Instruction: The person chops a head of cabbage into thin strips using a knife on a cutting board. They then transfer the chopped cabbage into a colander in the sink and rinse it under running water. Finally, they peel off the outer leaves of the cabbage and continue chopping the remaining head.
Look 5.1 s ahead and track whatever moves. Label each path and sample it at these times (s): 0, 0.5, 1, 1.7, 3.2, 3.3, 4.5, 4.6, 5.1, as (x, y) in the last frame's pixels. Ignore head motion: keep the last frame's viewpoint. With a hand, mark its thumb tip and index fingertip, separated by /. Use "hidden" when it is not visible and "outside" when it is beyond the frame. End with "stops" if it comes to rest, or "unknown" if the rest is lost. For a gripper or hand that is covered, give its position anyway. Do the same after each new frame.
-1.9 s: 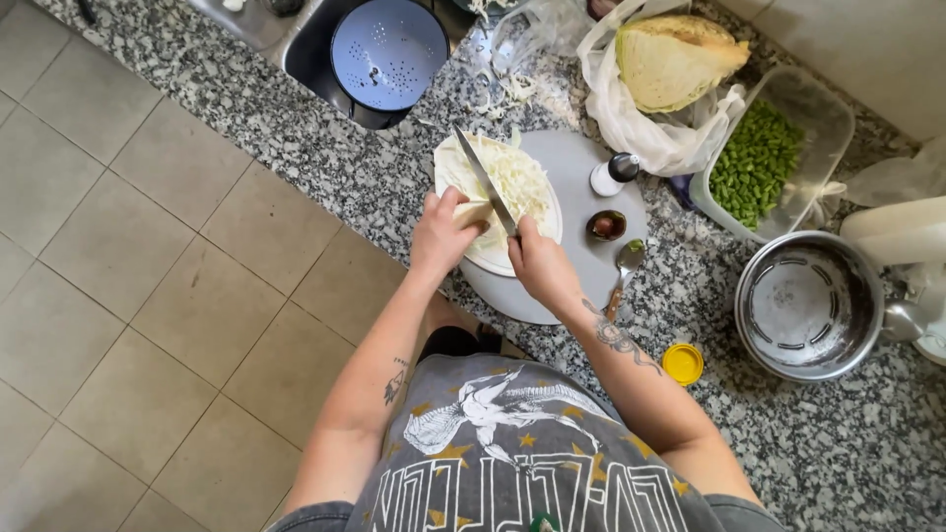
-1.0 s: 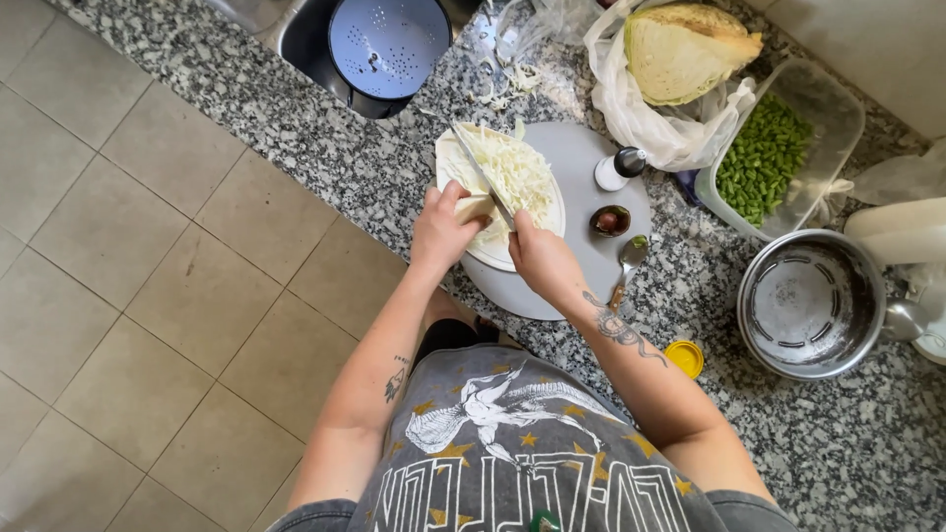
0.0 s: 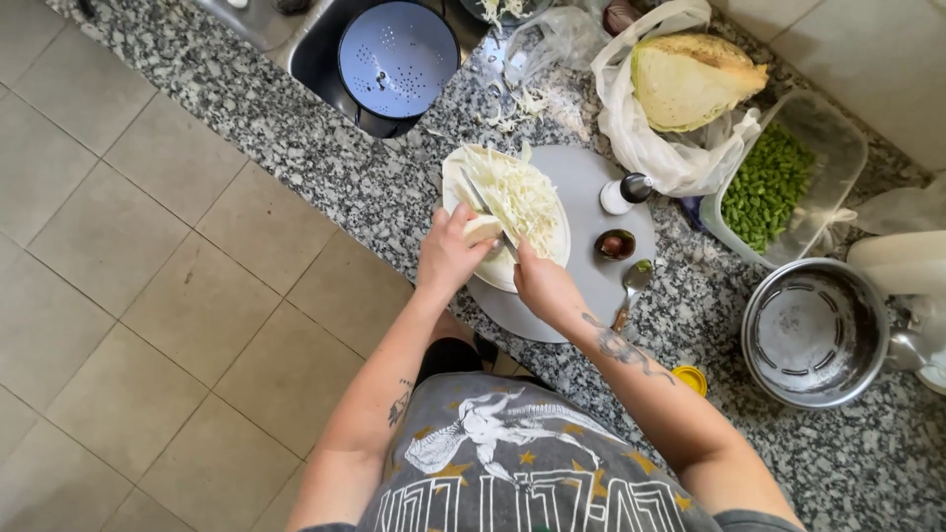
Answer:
black-handled kitchen knife: (498, 222) (490, 212) (499, 210) (490, 208) (497, 221) (498, 224) (501, 248) (494, 237) (571, 297)
small cabbage wedge: (482, 229) (481, 228) (478, 231) (480, 230) (472, 236) (463, 245) (557, 119) stops
left hand: (497, 245)/(474, 221) (496, 244)/(474, 217) (496, 245)/(472, 220) (499, 244)/(474, 221) (491, 251)/(464, 226) (478, 251)/(450, 230) (528, 253)/(536, 213) (519, 305)/(537, 264) (505, 260)/(519, 232)
right hand: (514, 271)/(520, 264) (504, 259)/(512, 249) (515, 259)/(527, 260) (510, 256)/(517, 254) (516, 268)/(523, 265) (515, 268)/(522, 265) (520, 290)/(540, 284) (520, 289)/(539, 283) (601, 362)/(608, 330)

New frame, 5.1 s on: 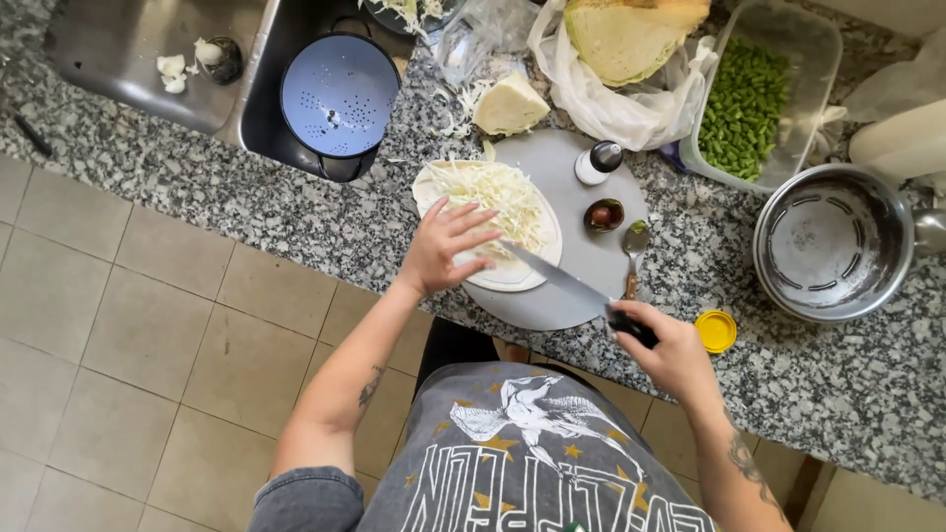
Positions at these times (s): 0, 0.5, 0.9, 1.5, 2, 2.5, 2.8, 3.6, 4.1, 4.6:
black-handled kitchen knife: (571, 285) (560, 239) (566, 243) (608, 271) (470, 206) (348, 140) (290, 123) (274, 107) (278, 119) (276, 101)
small white cutting board: (488, 225) (488, 225) (487, 224) (475, 228) (273, 110) (275, 53) (256, 39) (229, 35) (212, 8) outside
pile of shredded cabbage: (492, 199) (492, 208) (480, 210) (465, 217) (263, 94) (283, 48) (292, 57) (312, 72) stops
left hand: (496, 267)/(503, 235) (496, 223)/(488, 177) (439, 215)/(430, 192) (416, 256)/(411, 231) (218, 145)/(205, 123) (239, 70)/(229, 49) (239, 58)/(227, 27) (200, 41)/(194, 15) (182, 29)/outside (158, 1)/outside
right hand: (617, 340)/(615, 307) (576, 272)/(578, 255) (592, 287)/(592, 268) (616, 310)/(621, 288) (460, 234)/(465, 209) (331, 184)/(346, 172) (281, 146)/(286, 137) (266, 120)/(262, 119) (268, 126)/(265, 128) (259, 136)/(266, 129)

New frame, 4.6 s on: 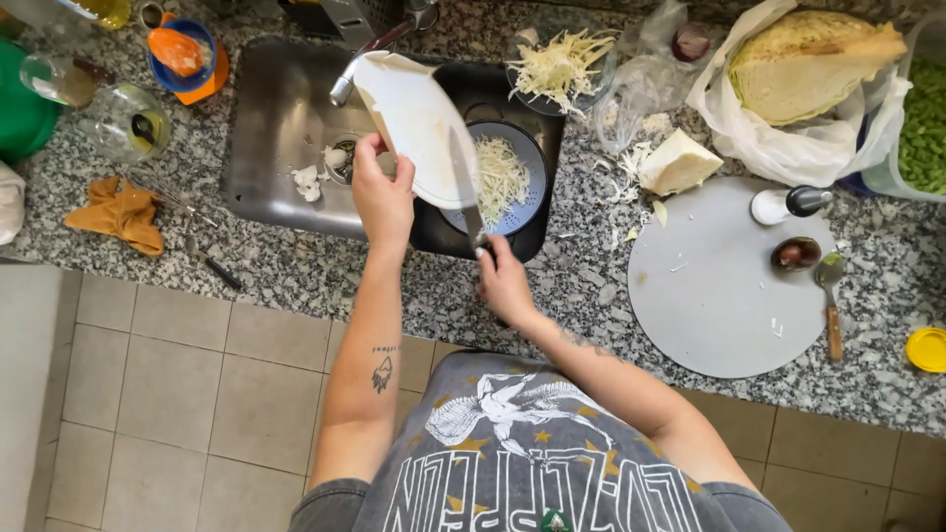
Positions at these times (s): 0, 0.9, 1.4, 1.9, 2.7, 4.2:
black-handled kitchen knife: (470, 211) (708, 262) (675, 310) (703, 331) stops
small white cutting board: (415, 130) (629, 298) (657, 304) stops
pile of shredded cabbage: (498, 176) (498, 176) (498, 176) (498, 176) (498, 176) (466, 184)
glass plate of cabbage strips: (560, 69) (560, 69) (560, 69) (556, 77) (488, 144) (540, 43)
left hand: (398, 157)/(381, 140) (577, 300)/(571, 270) (554, 259)/(557, 235) (530, 97)/(526, 101) (438, 149)/(437, 141) (420, 103)/(404, 77)
right hand: (479, 252)/(476, 242) (717, 309)/(728, 283) (705, 339)/(721, 315) (588, 157)/(585, 141) (531, 156)/(529, 148) (477, 181)/(455, 162)

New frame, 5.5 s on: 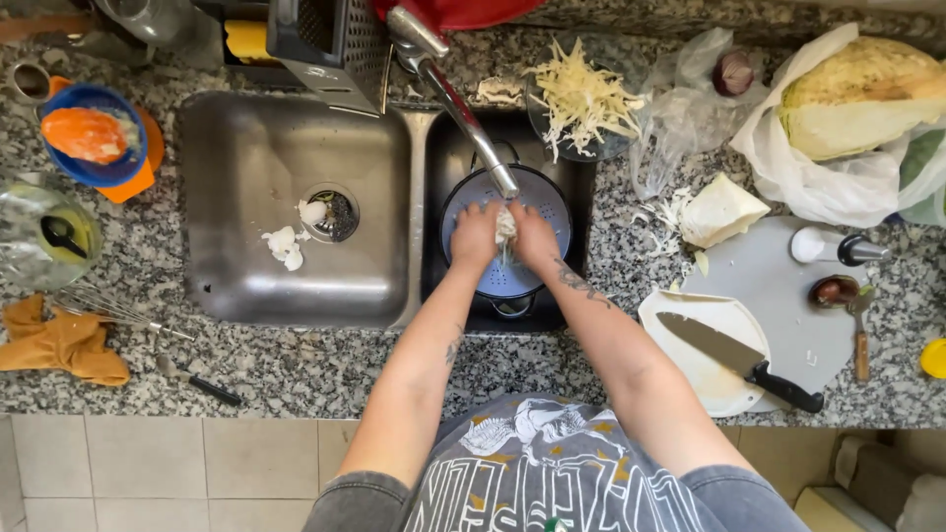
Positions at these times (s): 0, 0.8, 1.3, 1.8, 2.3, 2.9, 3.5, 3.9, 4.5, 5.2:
small cabbage wedge: (721, 211) (721, 211) (721, 211) (721, 211) (721, 211) (721, 211) (721, 211) (721, 211) (721, 212) (751, 209)
pile of shredded cabbage: (504, 228) (490, 210) (498, 212) (501, 228) (493, 216) (488, 221) (510, 231) (507, 237) (494, 233) (494, 233)
left hand: (489, 240)/(493, 209) (491, 196)/(485, 181) (496, 222)/(496, 182) (498, 239)/(499, 211) (507, 250)/(485, 186) (474, 230)/(473, 199) (498, 243)/(507, 226) (508, 219)/(501, 209) (603, 267)/(611, 250) (429, 102)/(445, 47)
right hand: (514, 238)/(511, 209) (492, 216)/(495, 211) (502, 236)/(498, 203) (503, 236)/(506, 215) (512, 250)/(507, 190) (500, 241)/(491, 213) (531, 255)/(527, 226) (540, 283)/(526, 256) (717, 231)/(798, 201) (765, 238)/(824, 210)

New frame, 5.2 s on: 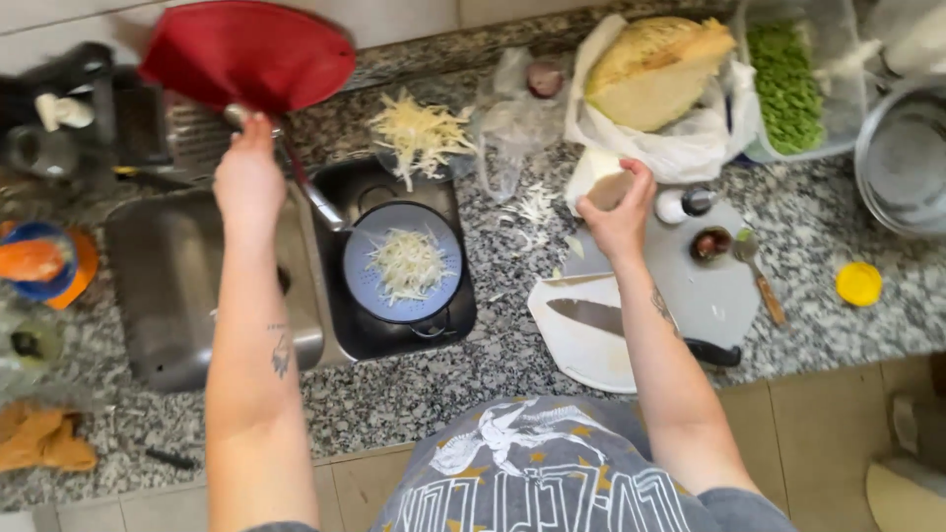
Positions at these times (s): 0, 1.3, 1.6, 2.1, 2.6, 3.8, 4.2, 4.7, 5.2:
black-handled kitchen knife: (641, 330) (641, 330) (641, 330) (641, 330) (705, 306) (744, 329) stops
large cabbage piece: (655, 72) (701, 37) (738, 119) (565, 362) (613, 366) (653, 356) (647, 355) (639, 359) (639, 364)
outer cabbage leaves: hidden hidden hidden hidden hidden hidden (631, 395) (602, 412) (637, 417)
left hand: (260, 161)/(261, 116) (509, 357)/(505, 331) (629, 356)/(571, 281) (562, 397)/(537, 368) (651, 403)/(584, 384) (707, 424)/(653, 402) (641, 419)/(641, 411) (618, 431)/(590, 426) (663, 441)/(608, 423)
right hand: (584, 203)/(622, 166) (774, 19)/(763, 8) (875, 148)/(799, 106) (653, 412)/(651, 354) (774, 350)/(776, 326) (713, 389)/(697, 358) (710, 390)/(695, 358) (673, 422)/(679, 364) (681, 415)/(681, 363)

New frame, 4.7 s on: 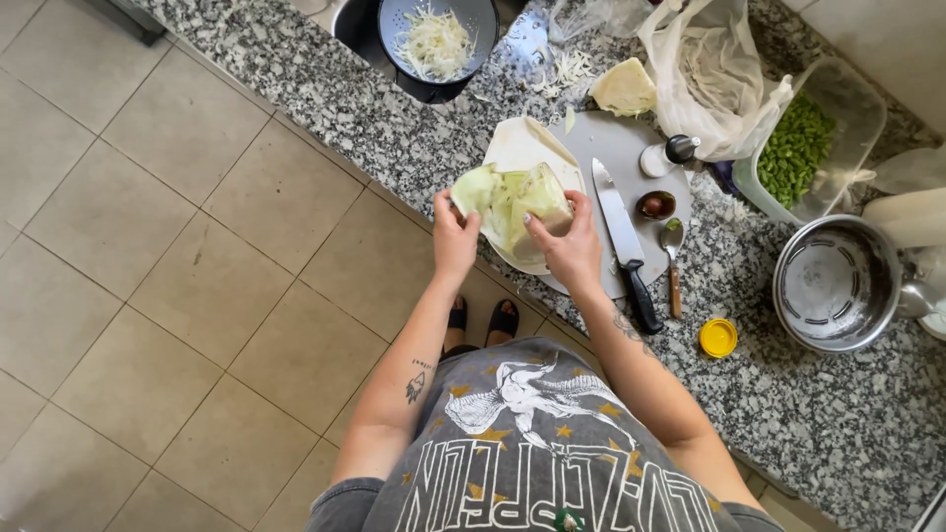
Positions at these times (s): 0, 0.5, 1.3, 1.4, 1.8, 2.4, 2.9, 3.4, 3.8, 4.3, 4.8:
large cabbage piece: (534, 205) (530, 204) (535, 206) (534, 207) (532, 203) (533, 203) (542, 207) (602, 205) (630, 205) (650, 203) (662, 208)
outer cabbage leaves: (477, 191) (502, 199) (512, 198) (510, 191) (504, 191) (508, 197) (494, 204) (553, 203) (558, 203) (549, 176) (556, 176)
left hand: (475, 215)/(458, 195) (502, 232)/(477, 190) (507, 213)/(505, 195) (497, 208)/(490, 190) (508, 204)/(512, 188) (510, 200)/(513, 184) (479, 190)/(478, 184) (553, 192)/(561, 174) (529, 185)/(571, 185) (585, 235)/(584, 204) (595, 251)/(604, 203)
right hand: (523, 218)/(565, 194) (533, 223)/(566, 198) (530, 226)/(566, 199) (530, 227)/(566, 201) (527, 229)/(563, 200) (522, 217)/(560, 198) (546, 197)/(570, 192) (603, 199)/(632, 190) (640, 193)/(650, 192) (670, 191)/(668, 196) (699, 202)/(681, 206)

